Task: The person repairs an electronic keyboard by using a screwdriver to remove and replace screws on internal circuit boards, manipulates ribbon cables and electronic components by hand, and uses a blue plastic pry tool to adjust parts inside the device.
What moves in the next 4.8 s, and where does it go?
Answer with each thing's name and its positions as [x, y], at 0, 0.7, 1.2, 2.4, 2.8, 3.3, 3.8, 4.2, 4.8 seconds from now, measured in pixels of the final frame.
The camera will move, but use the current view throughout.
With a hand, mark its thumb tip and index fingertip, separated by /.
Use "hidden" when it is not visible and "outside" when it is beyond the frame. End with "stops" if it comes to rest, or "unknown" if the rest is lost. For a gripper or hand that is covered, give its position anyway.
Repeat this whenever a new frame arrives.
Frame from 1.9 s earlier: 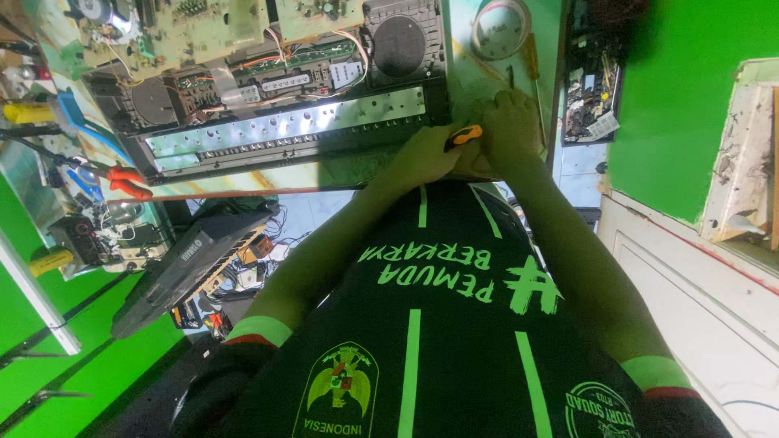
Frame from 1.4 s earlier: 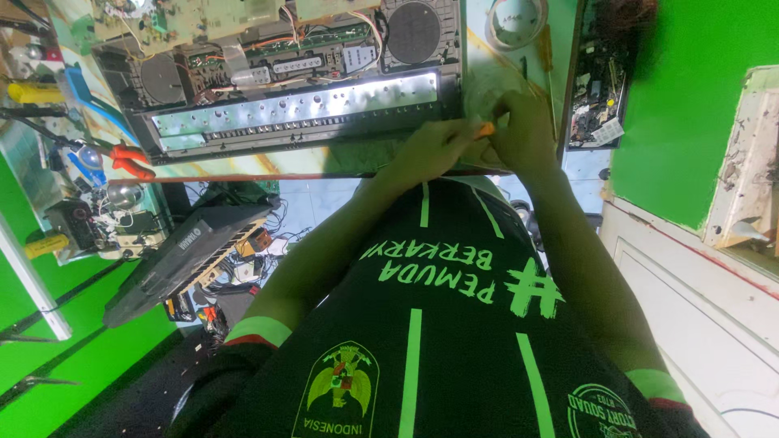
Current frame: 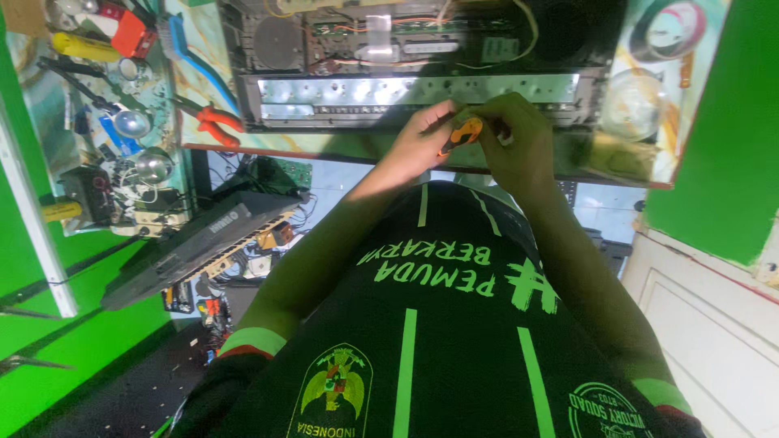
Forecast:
long screwdriver with orange and black handle: [460, 134] [466, 129] [510, 106] [641, 143] [623, 160] [638, 148] [635, 134] [632, 135] [584, 114]
small metal screw: hidden hidden hidden [445, 58] [451, 69] [455, 77] [454, 80] [463, 84] [454, 58]
left hand: [457, 123]/[469, 114] [458, 109]/[465, 102] [460, 102]/[458, 102] [436, 64]/[445, 58] [444, 75]/[453, 67] [449, 82]/[456, 76] [446, 80]/[459, 77] [456, 85]/[466, 71] [429, 84]/[420, 59]
right hand: [477, 122]/[478, 111] [473, 142]/[475, 105] [495, 112]/[509, 93] [518, 91]/[521, 80] [499, 102]/[493, 82] [501, 100]/[494, 84] [495, 95]/[494, 84] [490, 99]/[495, 89] [476, 74]/[480, 69]

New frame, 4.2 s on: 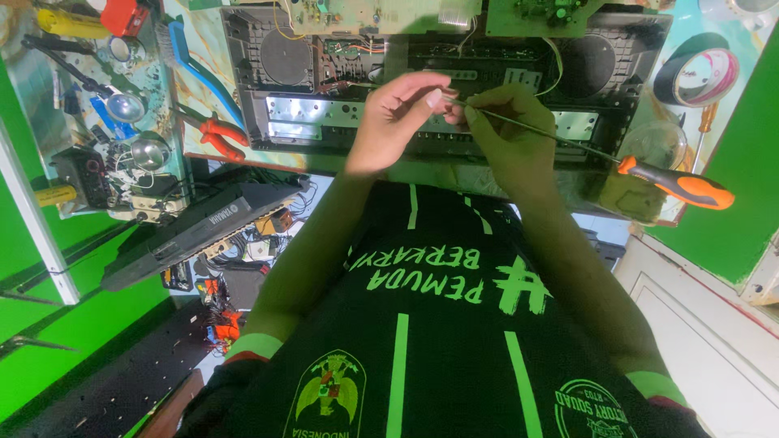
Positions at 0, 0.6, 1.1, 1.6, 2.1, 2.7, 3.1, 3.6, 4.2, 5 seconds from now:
long screwdriver with orange and black handle: [612, 159] [568, 130] [532, 96] [528, 98] [525, 93] [522, 92] [514, 86] [515, 61] [496, 48] [513, 53]
small metal screw: [444, 96] [438, 63] hidden hidden hidden hidden hidden hidden hidden hidden
left hand: [437, 97]/[448, 81] [413, 87]/[404, 60] [417, 77]/[393, 50] [416, 81]/[395, 43] [414, 82]/[395, 44] [415, 83]/[397, 46] [415, 83]/[399, 44] [416, 82]/[399, 44] [421, 87]/[404, 46] [491, 74]/[477, 17]
right hand: [471, 113]/[476, 103] [460, 81]/[464, 76] [443, 57]/[447, 52] [442, 58]/[447, 52] [440, 54]/[442, 46] [441, 56]/[444, 47] [436, 53]/[440, 47] [435, 47]/[438, 44] [433, 50]/[434, 46] [474, 53]/[467, 46]

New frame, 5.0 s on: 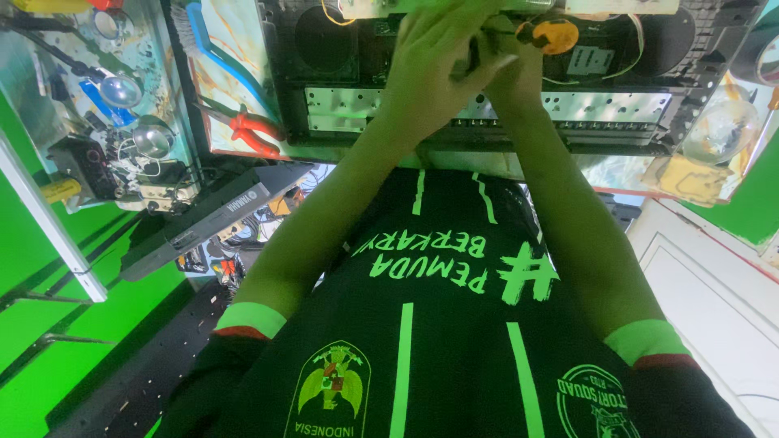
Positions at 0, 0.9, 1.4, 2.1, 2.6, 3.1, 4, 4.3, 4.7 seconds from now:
long screwdriver with orange and black handle: [533, 34] [531, 18] [520, 15] [508, 44] [512, 41] [511, 43] [491, 43] [491, 33] [489, 28]
left hand: [511, 63]/[495, 0] [508, 29]/[519, 10] [492, 40]/[496, 2] [481, 63]/[501, 18] [487, 66]/[509, 2] [491, 64]/[513, 8] [481, 57]/[483, 7] [486, 46]/outside [481, 52]/[479, 14]
right hand: [488, 33]/[479, 24] [563, 48]/[559, 26] [515, 30]/outside [495, 48]/[521, 7] [497, 59]/[523, 17] [503, 63]/[517, 21] [490, 56]/[501, 27] [484, 50]/[488, 9] [498, 44]/[496, 6]

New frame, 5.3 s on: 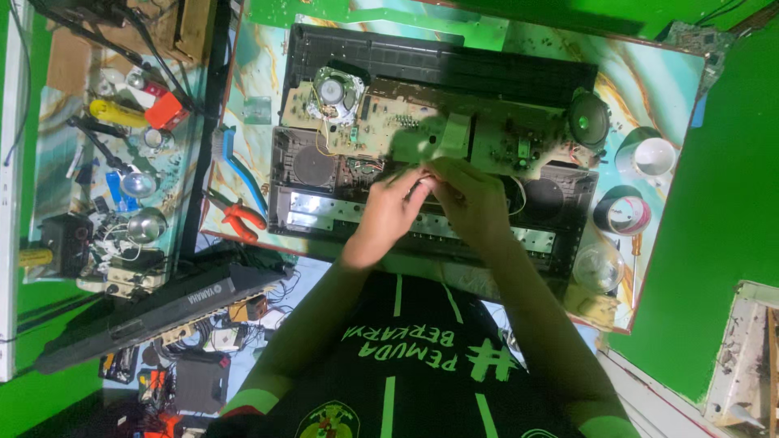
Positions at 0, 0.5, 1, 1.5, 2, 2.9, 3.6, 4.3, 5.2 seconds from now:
long screwdriver with orange and black handle: [428, 178] [419, 171] [414, 177] [416, 178] [352, 183] [364, 237] [471, 225] [556, 249] [552, 227]
left hand: [427, 183]/[428, 166] [422, 178]/[424, 158] [418, 181]/[421, 159] [419, 184]/[421, 164] [349, 179]/[353, 173] [371, 232]/[380, 231] [465, 249]/[459, 254] [550, 265]/[541, 266] [544, 238]/[539, 241]
right hand: [431, 182]/[430, 159] [422, 177]/[416, 160] [423, 180]/[414, 168] [420, 192]/[411, 167] [431, 219]/[430, 206] [456, 257]/[452, 262] [533, 292]/[531, 298] [609, 277]/[612, 267] [558, 250]/[559, 240]

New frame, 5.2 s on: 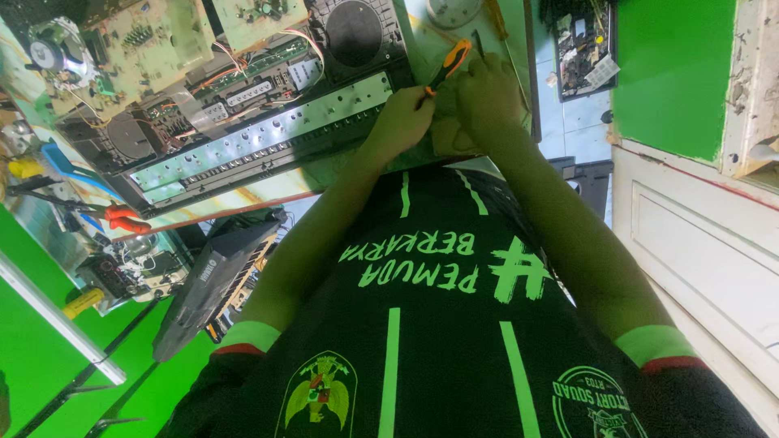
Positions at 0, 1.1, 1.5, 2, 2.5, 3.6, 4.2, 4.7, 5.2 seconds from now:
long screwdriver with orange and black handle: [441, 78] [435, 129] [423, 131] [399, 136] [456, 152] [478, 137] [472, 140] stops
small metal screw: hidden hidden hidden hidden hidden [336, 125] [334, 112] [340, 110] [343, 107]
left hand: [434, 97]/[434, 102] [417, 115]/[425, 109] [409, 127]/[417, 125] [385, 131]/[387, 129] [386, 148]/[380, 142] [335, 123]/[334, 121] [334, 113]/[332, 111] stops
right hand: [467, 101]/[466, 88] [433, 101]/[438, 91] [434, 127]/[428, 108] [407, 159]/[404, 130] [423, 170]/[428, 154] [387, 143]/[382, 137] [391, 134]/[374, 131] [385, 133]/[379, 124] [378, 131]/[379, 123]

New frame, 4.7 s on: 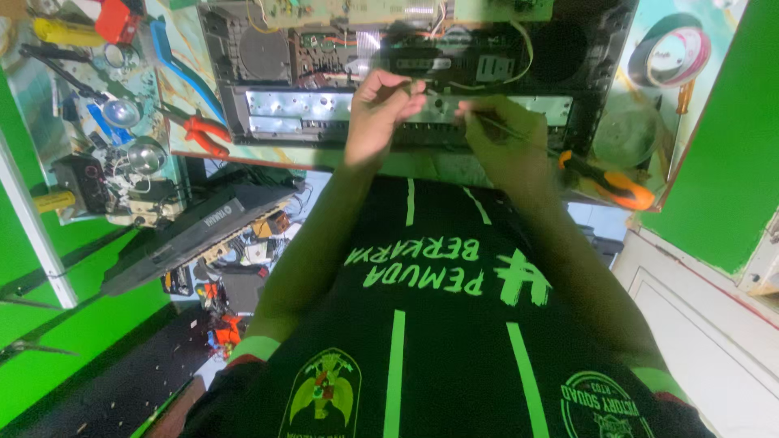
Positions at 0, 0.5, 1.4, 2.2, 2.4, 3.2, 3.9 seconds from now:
small metal screw: [416, 84] [419, 82] [423, 76] [427, 73] [428, 73] [429, 71] [431, 80]
left hand: [410, 86]/[408, 82] [407, 89]/[401, 83] [410, 81]/[419, 71] [416, 80]/[426, 59] [417, 80]/[424, 60] [418, 84]/[426, 66] [417, 82]/[430, 74]
right hand: [467, 118]/[464, 108] [464, 114]/[466, 107] [465, 116]/[466, 107] [470, 108]/[471, 98] [469, 108]/[470, 98] [476, 100]/[475, 93] [475, 105]/[473, 99]

